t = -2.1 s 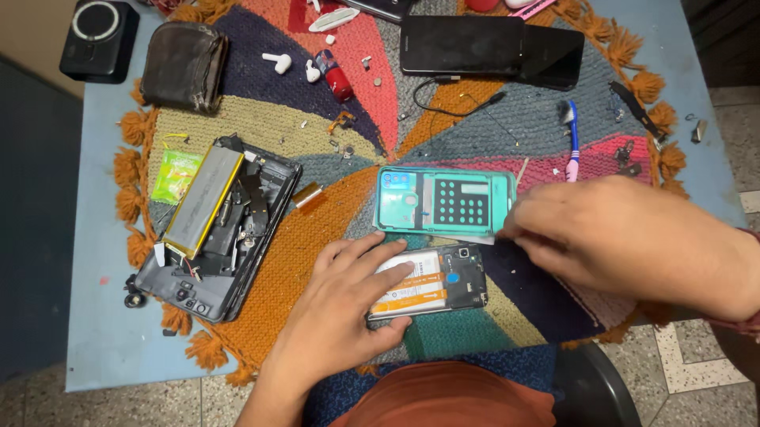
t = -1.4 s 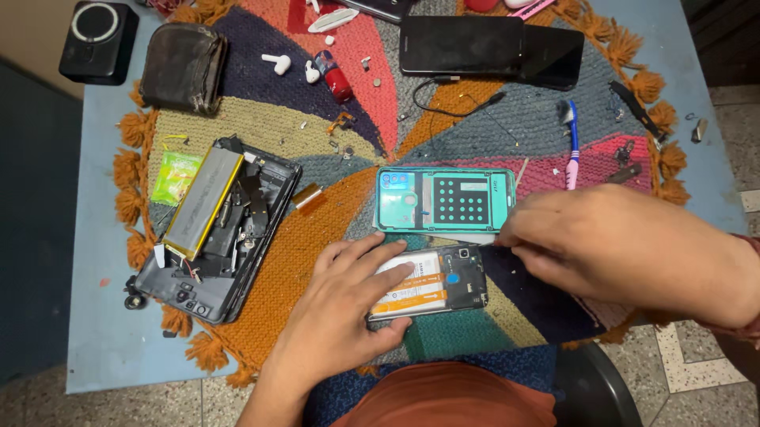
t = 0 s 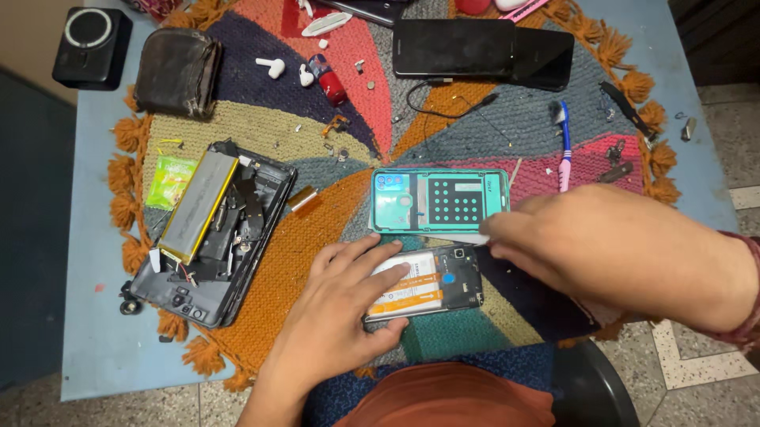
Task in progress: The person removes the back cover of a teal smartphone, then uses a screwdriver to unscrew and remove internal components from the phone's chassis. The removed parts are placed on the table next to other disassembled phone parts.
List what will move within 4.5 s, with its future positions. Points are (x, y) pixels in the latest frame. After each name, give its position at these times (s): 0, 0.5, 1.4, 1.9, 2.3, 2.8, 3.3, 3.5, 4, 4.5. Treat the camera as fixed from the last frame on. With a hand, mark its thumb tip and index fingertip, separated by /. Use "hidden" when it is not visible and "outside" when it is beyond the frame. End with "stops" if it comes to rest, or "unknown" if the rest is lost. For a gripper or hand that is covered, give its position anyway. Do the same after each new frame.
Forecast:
right hand: (507, 266)/(509, 244) (505, 263)/(477, 229) (511, 267)/(499, 231) (529, 282)/(505, 252) (519, 287)/(495, 261) (504, 281)/(514, 256) (524, 288)/(497, 275) (517, 279)/(537, 263) (540, 304)/(493, 265) (531, 289)/(509, 265)

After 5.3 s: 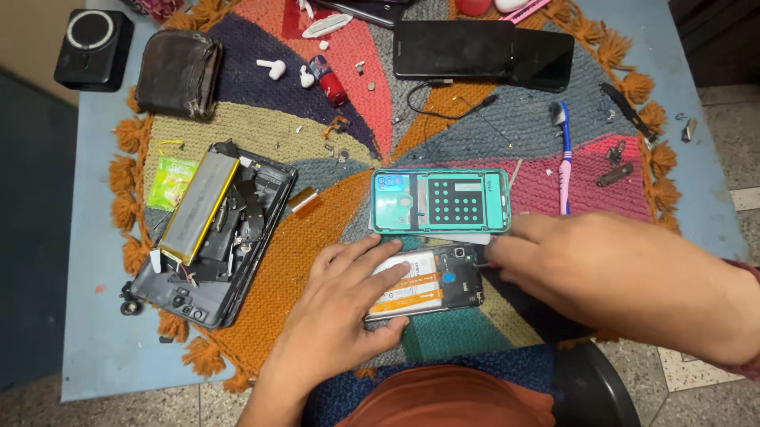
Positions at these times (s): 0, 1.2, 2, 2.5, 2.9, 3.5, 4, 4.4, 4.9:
red-handled screwdriver: (489, 264) (473, 277) (512, 261) (464, 254) (459, 257) (455, 246) (475, 252) (465, 277) (497, 202)
right hand: (521, 286)/(502, 260) (536, 327)/(489, 275) (468, 246)/(485, 266) (446, 266)/(458, 256) (445, 263)/(453, 257) (440, 259)/(453, 250) (461, 266)/(462, 252) (462, 289)/(450, 266) (468, 211)/(467, 182)

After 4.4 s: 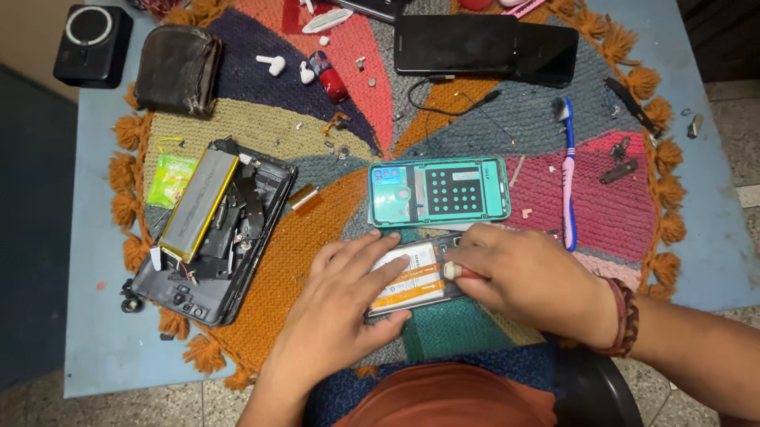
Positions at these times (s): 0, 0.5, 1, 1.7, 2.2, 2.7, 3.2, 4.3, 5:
red-handled screwdriver: (467, 274) (499, 198) (504, 237) (490, 256) (466, 268) (478, 254) hidden hidden hidden
left hand: (403, 316)/(405, 257) (403, 314)/(399, 253) (405, 313)/(390, 257) (403, 314)/(389, 261) stops
right hand: (464, 285)/(452, 263) (471, 207)/(469, 178) (501, 253)/(491, 242) (483, 270)/(486, 258) (482, 290)/(478, 262) (487, 291)/(482, 272) (498, 295)/(492, 282) (507, 315)/(479, 297) (500, 298)/(462, 280)

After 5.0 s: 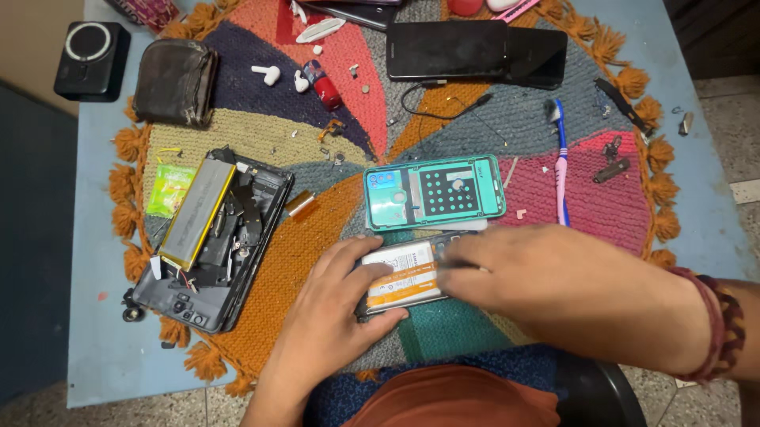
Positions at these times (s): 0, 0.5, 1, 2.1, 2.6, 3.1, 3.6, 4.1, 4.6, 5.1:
red-handled screwdriver: hidden hidden (460, 272) (454, 274) (496, 256) (495, 271) (478, 284) (504, 276) stops
right hand: (496, 299)/(458, 282) (498, 297)/(449, 274) (515, 298)/(467, 270) (531, 307)/(466, 274) (535, 284)/(510, 254) (523, 299)/(509, 274) (503, 311)/(491, 287) (524, 302)/(522, 279) (520, 294)/(528, 272) (519, 304)/(528, 281)

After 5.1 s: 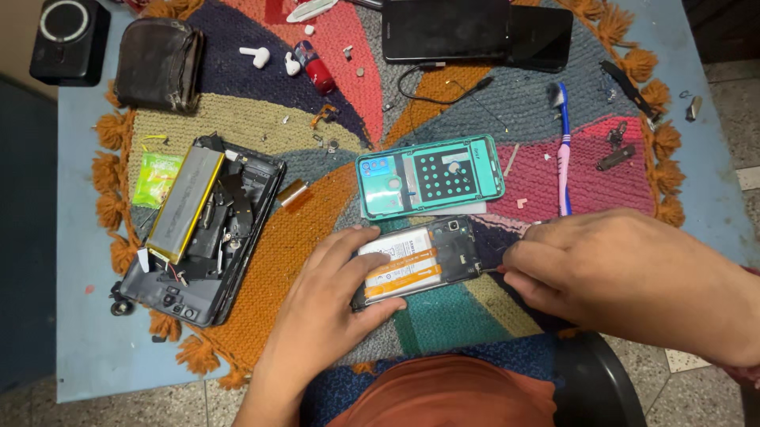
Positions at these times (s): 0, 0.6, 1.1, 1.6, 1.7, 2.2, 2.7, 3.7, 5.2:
red-handled screwdriver: (501, 269) (494, 271) (490, 273) (489, 274) (486, 274) (506, 267) (501, 272) (514, 268) (490, 273)
right hand: (519, 296)/(528, 273) (520, 295)/(536, 276) (503, 283)/(529, 257) (534, 306)/(515, 295) (530, 308)/(505, 297) (516, 287)/(543, 265) (536, 309)/(527, 284) (530, 312)/(498, 272) (550, 326)/(490, 278)

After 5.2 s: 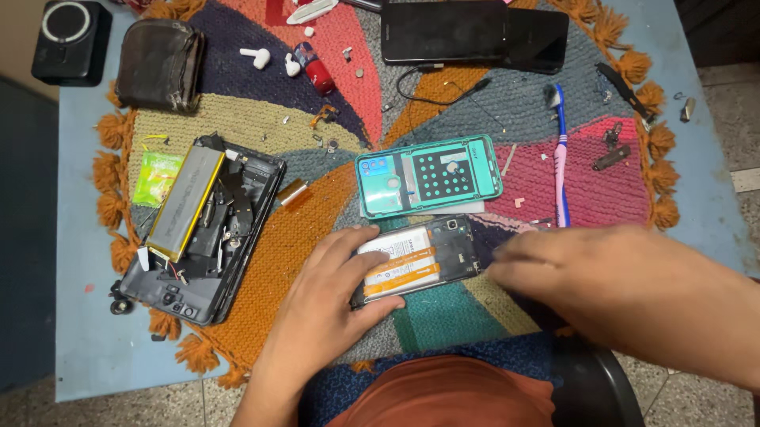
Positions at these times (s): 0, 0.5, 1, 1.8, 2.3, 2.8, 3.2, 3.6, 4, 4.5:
red-handled screwdriver: (489, 270) (498, 270) (494, 272) (566, 268) (593, 274) (585, 253) (611, 248) (561, 256) (529, 262) (509, 261)
left hand: (398, 305)/(385, 255) (398, 305)/(385, 255) (398, 306)/(383, 256) (396, 320)/(380, 277) (285, 333)/(272, 314) (291, 269)/(271, 255) (297, 268)/(276, 252) (293, 265)/(272, 247) (294, 266)/(272, 247) (328, 386)/(317, 351)
right hand: (549, 322)/(490, 275) (561, 304)/(513, 262) (554, 313)/(508, 279) (550, 292)/(535, 261) (569, 296)/(556, 266) (587, 277)/(570, 254) (624, 249)/(591, 260) (554, 269)/(541, 268) (504, 274)/(501, 259) (476, 295)/(480, 239)

